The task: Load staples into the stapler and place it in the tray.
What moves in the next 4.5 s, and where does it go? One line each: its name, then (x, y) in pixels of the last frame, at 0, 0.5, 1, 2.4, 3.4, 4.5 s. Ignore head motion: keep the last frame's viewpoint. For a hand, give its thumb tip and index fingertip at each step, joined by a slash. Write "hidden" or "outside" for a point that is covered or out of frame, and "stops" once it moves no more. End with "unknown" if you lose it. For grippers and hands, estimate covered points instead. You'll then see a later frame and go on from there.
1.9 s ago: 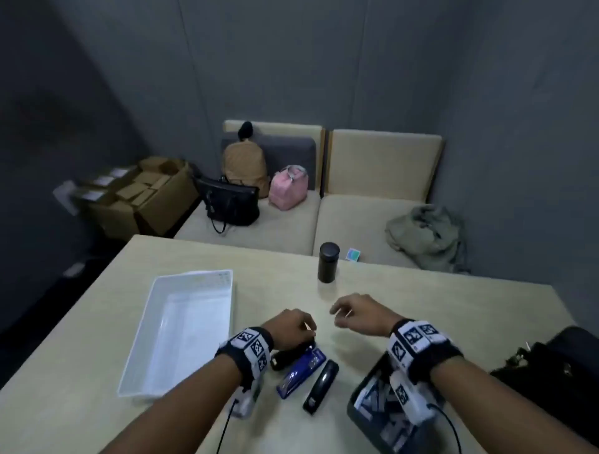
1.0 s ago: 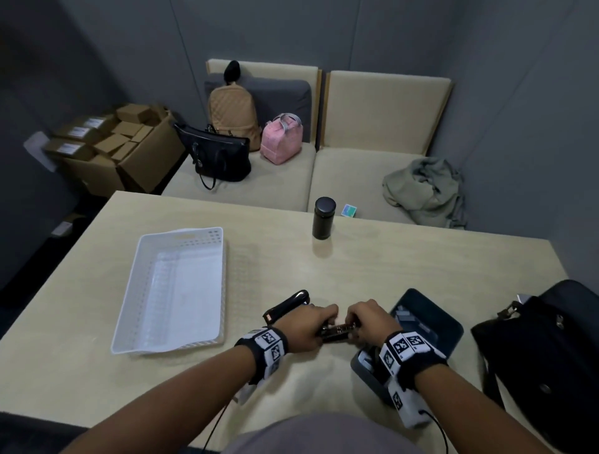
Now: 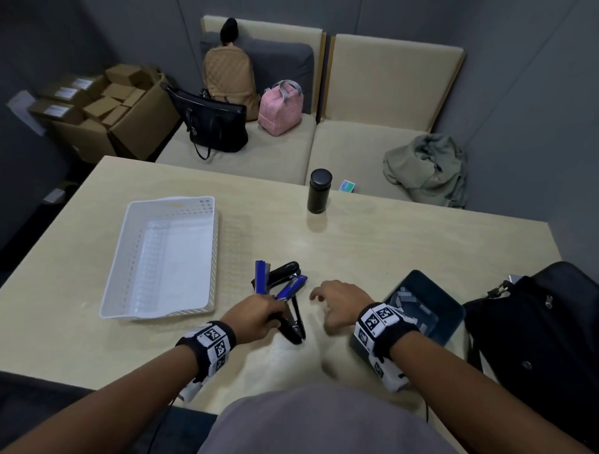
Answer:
black stapler: (293, 327) (311, 321) (316, 331) (330, 331) (331, 330) (308, 333)
blue stapler: (277, 288) (260, 296) stops
strip of staples: hidden hidden hidden (395, 319) (409, 272) (310, 330)
left hand: (277, 321)/(284, 318) (272, 316)/(287, 317) (296, 336)/(297, 326) (313, 334)/(317, 327) (314, 334)/(317, 327) (302, 339)/(305, 327)
right hand: (328, 320)/(312, 299) (336, 313)/(329, 310) (341, 335)/(336, 324) (403, 325)/(397, 325) (412, 273)/(401, 269) (325, 335)/(322, 334)

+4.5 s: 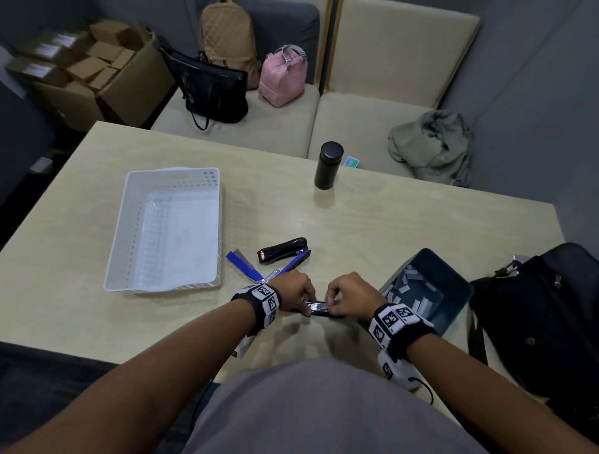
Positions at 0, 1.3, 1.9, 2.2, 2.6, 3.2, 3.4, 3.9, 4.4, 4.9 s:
black stapler: (318, 308) (317, 308) (316, 308) (317, 309) (324, 310) (316, 308) (313, 307) (324, 306) (316, 306) (268, 224)
left hand: (310, 314)/(313, 303) (310, 314)/(313, 303) (310, 314)/(313, 304) (310, 314)/(312, 304) (310, 316)/(312, 305) (285, 298)/(293, 289) (282, 293)/(285, 288) (317, 306)/(316, 297) (304, 305)/(308, 292) (268, 235)/(262, 212)
right hand: (334, 311)/(332, 310) (334, 309)/(332, 313) (335, 309)/(332, 313) (333, 307)/(331, 308) (347, 275)/(345, 275) (356, 278)/(349, 276) (345, 283)/(337, 281) (358, 273)/(349, 271) (336, 290)/(333, 288) (269, 233)/(274, 238)

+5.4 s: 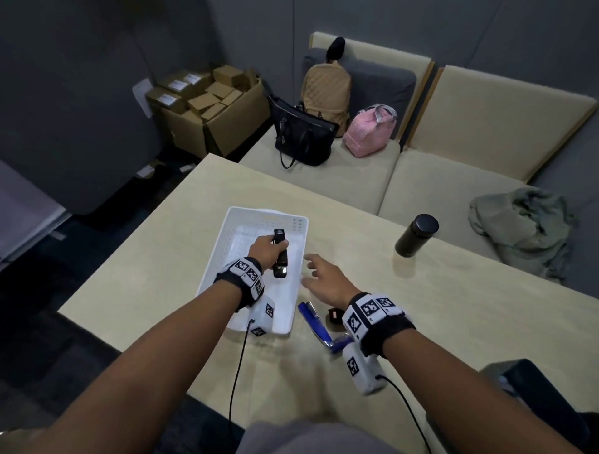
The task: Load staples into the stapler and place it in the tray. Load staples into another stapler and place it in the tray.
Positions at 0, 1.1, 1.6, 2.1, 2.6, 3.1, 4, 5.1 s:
black stapler: (280, 253) (325, 231) (324, 235) stops
black stapler with orange tip: (335, 317) (335, 317) (335, 317) (375, 315) (426, 333) (381, 399) (402, 387) (399, 400)
white perforated plastic tray: (256, 267) (280, 239) (277, 232) (282, 240) stops
left hand: (288, 242)/(285, 246) (328, 231)/(322, 236) (332, 217)/(330, 210) (378, 322)/(362, 315) (418, 340)/(420, 327) (414, 403)/(418, 369) (400, 396)/(394, 387) (427, 404)/(403, 396)
right hand: (303, 278)/(305, 255) (321, 274)/(313, 261) (351, 284)/(346, 270) (442, 329)/(437, 320) (433, 347)/(430, 337) (436, 392)/(426, 390) (434, 404)/(419, 384) (432, 419)/(418, 376)

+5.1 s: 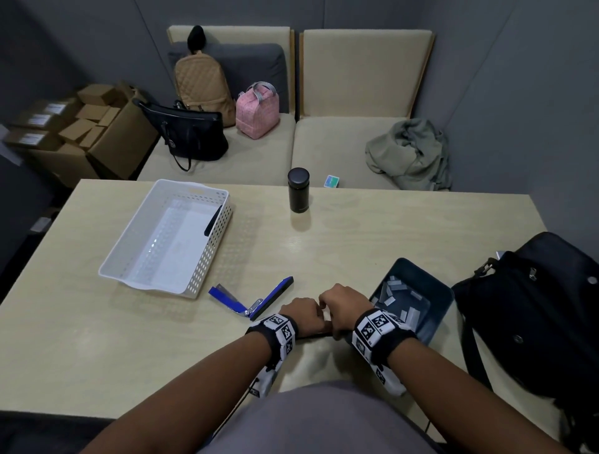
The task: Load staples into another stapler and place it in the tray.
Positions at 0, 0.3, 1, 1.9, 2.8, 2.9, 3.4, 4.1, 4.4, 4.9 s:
black stapler with orange tip: (318, 334) (315, 334) (311, 327) (297, 330) (294, 331) stops
strip of staples: hidden hidden hidden hidden (403, 294) (394, 287) (312, 308) (332, 327) (324, 333) (323, 328)
left hand: (334, 326)/(319, 329) (337, 329)/(320, 316) (304, 327)/(301, 324) (310, 333)/(305, 329) stops
right hand: (340, 336)/(325, 307) (341, 337)/(323, 303) (325, 331)/(322, 316) (379, 312)/(386, 312) (394, 296)/(399, 305) (383, 285)/(388, 291) (314, 307)/(308, 301) (327, 328)/(323, 316) (318, 345)/(318, 328) (322, 333)/(319, 327)

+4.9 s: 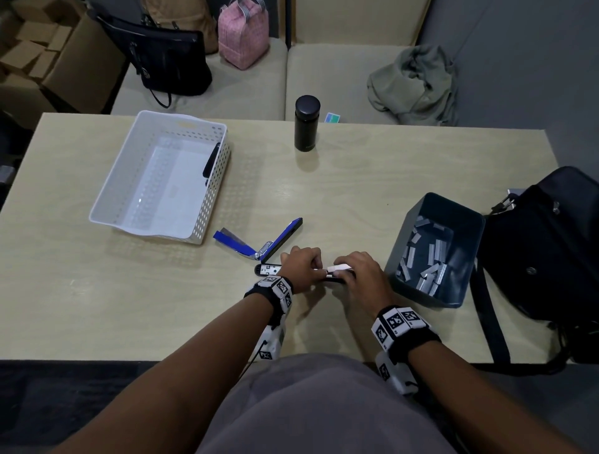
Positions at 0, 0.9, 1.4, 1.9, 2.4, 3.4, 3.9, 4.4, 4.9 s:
black stapler with orange tip: (311, 273) (310, 273) (309, 273) (310, 273) (318, 274) (307, 226) (188, 164) (196, 156) (195, 149)
left hand: (325, 271)/(318, 270) (325, 268)/(319, 267) (327, 270)/(318, 268) (322, 270)/(318, 269) (298, 285)/(305, 267) (296, 225)/(288, 198) (184, 143)/(194, 162) (192, 151)/(190, 161) (189, 142)/(186, 139)
right hand: (338, 272)/(335, 268) (336, 275)/(335, 270) (336, 279)/(335, 272) (341, 282)/(337, 265) (352, 279)/(345, 257) (304, 242)/(304, 237) (191, 189)/(196, 167) (200, 186)/(204, 168) (210, 176)/(212, 150)

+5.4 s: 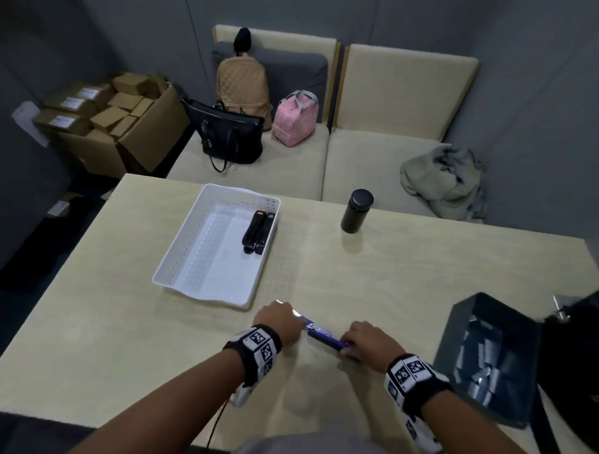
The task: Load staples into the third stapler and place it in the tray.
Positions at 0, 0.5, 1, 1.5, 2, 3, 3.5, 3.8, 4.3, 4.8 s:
blue stapler: (318, 333) (349, 370) (371, 363) (379, 352) (356, 350) (379, 355) (376, 355) (377, 356) (366, 352) (365, 352)
left hand: (303, 319)/(287, 322) (353, 346)/(346, 340) (376, 353)/(368, 336) (379, 347)/(376, 334) (314, 343)/(313, 339) (380, 351)/(374, 360) (383, 353)/(387, 364) (383, 354)/(386, 366) (359, 345)/(377, 348) (352, 344)/(376, 351)
right hand: (343, 349)/(341, 342) (382, 362)/(371, 350) (389, 365)/(382, 333) (385, 349)/(384, 338) (391, 358)/(392, 352) (483, 338)/(476, 337) (455, 360)/(456, 363) (480, 349)/(471, 351) (467, 350)/(469, 352) (468, 357)/(469, 346)

